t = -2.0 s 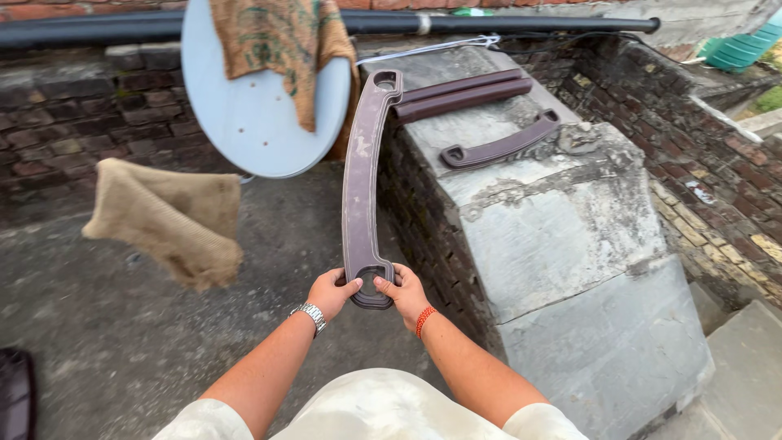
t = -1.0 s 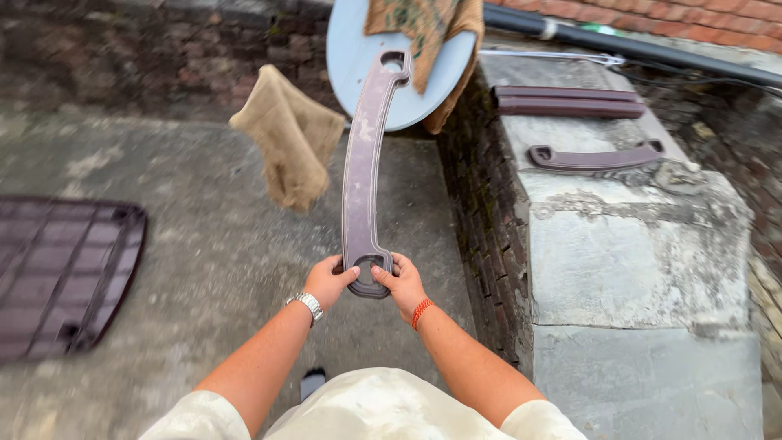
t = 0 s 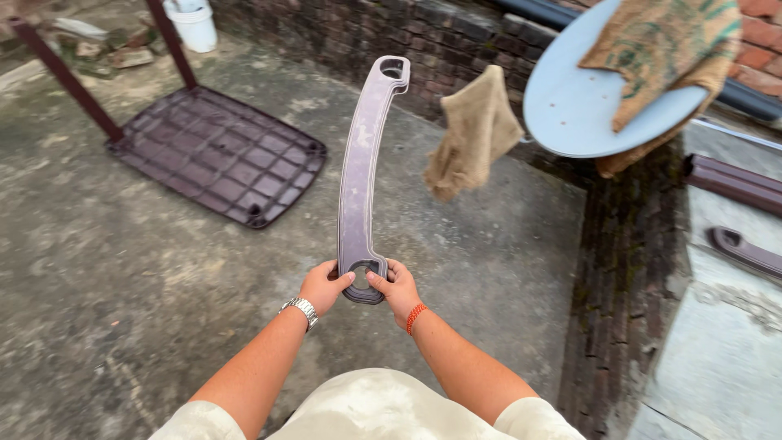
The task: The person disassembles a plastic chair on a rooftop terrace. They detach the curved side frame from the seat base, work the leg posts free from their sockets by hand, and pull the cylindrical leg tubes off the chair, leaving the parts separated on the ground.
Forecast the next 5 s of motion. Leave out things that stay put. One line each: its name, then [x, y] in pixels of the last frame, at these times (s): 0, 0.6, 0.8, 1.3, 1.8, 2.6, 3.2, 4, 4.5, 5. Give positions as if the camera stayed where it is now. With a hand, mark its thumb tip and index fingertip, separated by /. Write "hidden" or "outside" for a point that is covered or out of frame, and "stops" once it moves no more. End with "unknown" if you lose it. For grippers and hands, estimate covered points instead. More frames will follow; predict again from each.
curved purple-brown plastic side frame: [360, 169] [218, 178] [182, 172] [137, 124] [103, 87] [68, 53] [64, 15] [7, 11] [16, 1] outside
left hand: [355, 272]/[353, 263] [236, 286]/[234, 277] [206, 278]/[202, 273] [173, 212]/[169, 216] [138, 167]/[142, 171] [62, 109]/[65, 120] [56, 62]/[58, 73] [7, 25]/[17, 26] [6, 10]/[12, 15] outside
right hand: [366, 269]/[373, 256] [249, 280]/[260, 267] [219, 269]/[230, 258] [183, 204]/[190, 200] [146, 162]/[155, 157] [88, 93]/[94, 103] [29, 41]/[28, 19] outside outside [25, 15]/[47, 36]

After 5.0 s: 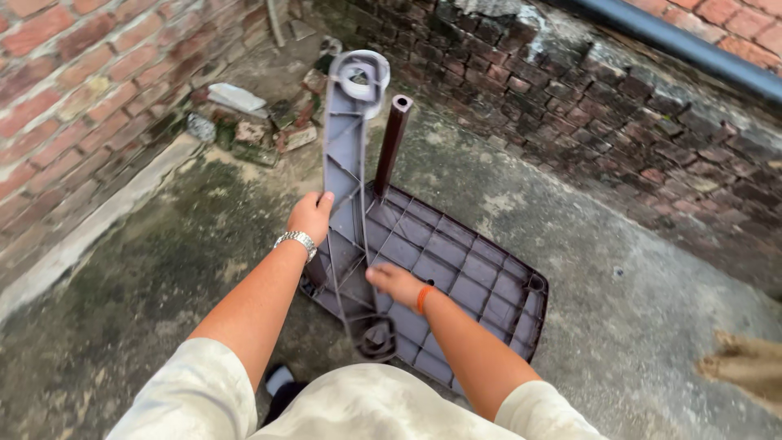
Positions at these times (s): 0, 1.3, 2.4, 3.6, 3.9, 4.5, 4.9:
curved purple-brown plastic side frame: [347, 202] [358, 167] [339, 155] [344, 165] stops
left hand: [331, 189]/[325, 194] [338, 242]/[335, 247] [307, 213]/[303, 219] [306, 224]/[308, 226] [305, 231]/[298, 229] [307, 234]/[304, 230] [313, 217]/[306, 224]
right hand: [361, 269]/[360, 269] [358, 225]/[350, 245] [331, 226]/[319, 237] [322, 240]/[320, 252] [316, 236]/[314, 247] [327, 230]/[327, 243] [327, 221]/[325, 240]

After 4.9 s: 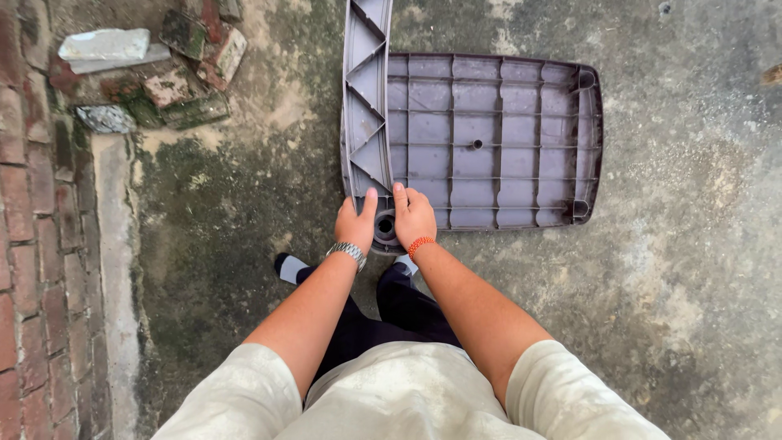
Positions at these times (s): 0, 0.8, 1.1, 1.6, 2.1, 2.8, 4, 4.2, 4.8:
right hand: [397, 182]/[400, 201] [391, 184]/[395, 199] [387, 184]/[389, 198] [385, 183]/[388, 197] [381, 182]/[384, 193] [381, 180]/[385, 194] [386, 179]/[387, 192] stops

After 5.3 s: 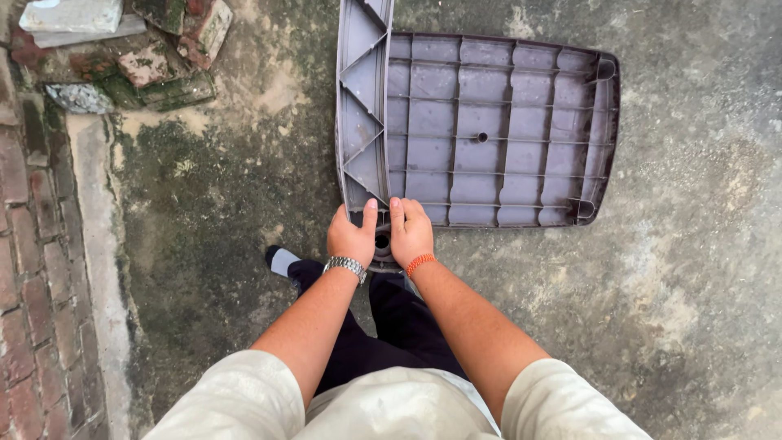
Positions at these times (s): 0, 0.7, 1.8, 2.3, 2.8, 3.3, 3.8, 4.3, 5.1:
curved purple-brown plastic side frame: [362, 98] [370, 102] [367, 119] [360, 131] [359, 113] [359, 113] [359, 118] [359, 107] [365, 99]
left hand: [374, 202]/[360, 208] [381, 203]/[367, 207] [365, 180]/[353, 187] [362, 179]/[350, 190] [352, 167]/[353, 179] [353, 170]/[354, 179] [352, 170]/[355, 178] [353, 173]/[356, 183] [379, 227]/[344, 187]
right hand: [395, 198]/[396, 212] [401, 200]/[404, 213] [433, 222]/[438, 194] [405, 200]/[420, 178] [366, 226]/[385, 201] [395, 163]/[411, 148] [385, 211]/[410, 194] [406, 202]/[428, 179] [388, 251]/[420, 225]

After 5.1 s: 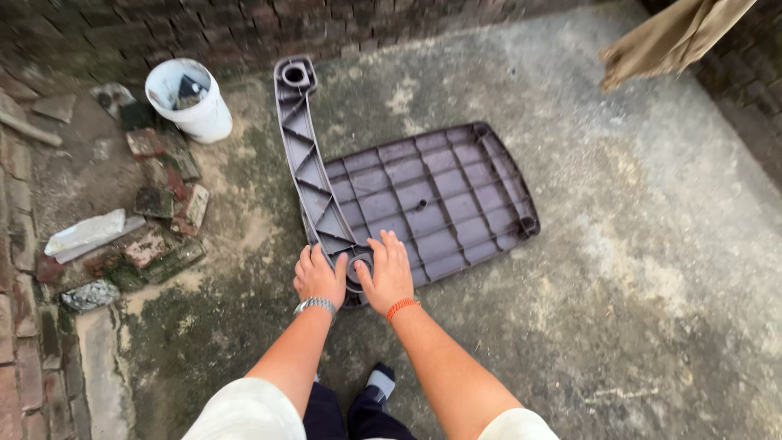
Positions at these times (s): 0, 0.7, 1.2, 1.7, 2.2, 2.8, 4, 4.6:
left hand: [347, 253]/[315, 239] [354, 282]/[327, 245] [359, 298]/[334, 257] [493, 286]/[471, 242] [606, 291]/[597, 245] [667, 214]/[666, 172] [736, 108]/[721, 77] [689, 36]/[672, 9]
right hand: [358, 263]/[373, 237] [365, 284]/[371, 248] [375, 300]/[378, 261] [506, 296]/[520, 258] [628, 301]/[654, 266] [678, 227]/[700, 196] [753, 107]/[761, 76] [699, 34]/[698, 5]

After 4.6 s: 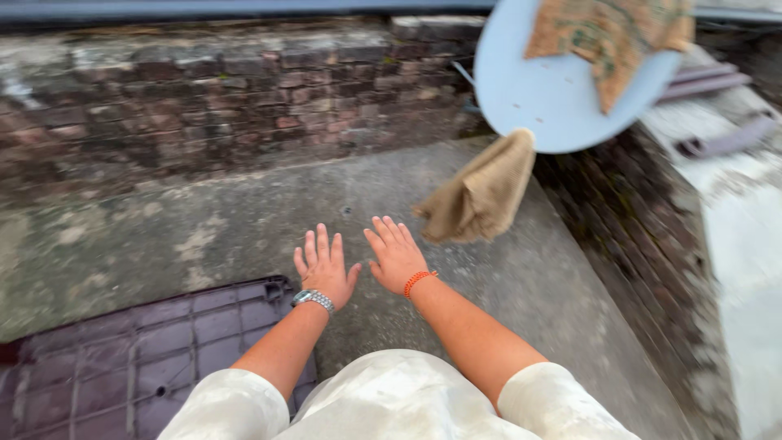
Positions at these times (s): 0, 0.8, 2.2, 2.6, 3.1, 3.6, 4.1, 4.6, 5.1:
left hand: [359, 266]/[337, 231] [292, 182]/[254, 170] [97, 166]/[42, 179] [65, 146]/[7, 160] outside outside outside outside outside
right hand: [371, 264]/[368, 229] [303, 166]/[284, 142] [97, 152]/[52, 142] [49, 135]/outside outside outside outside outside outside

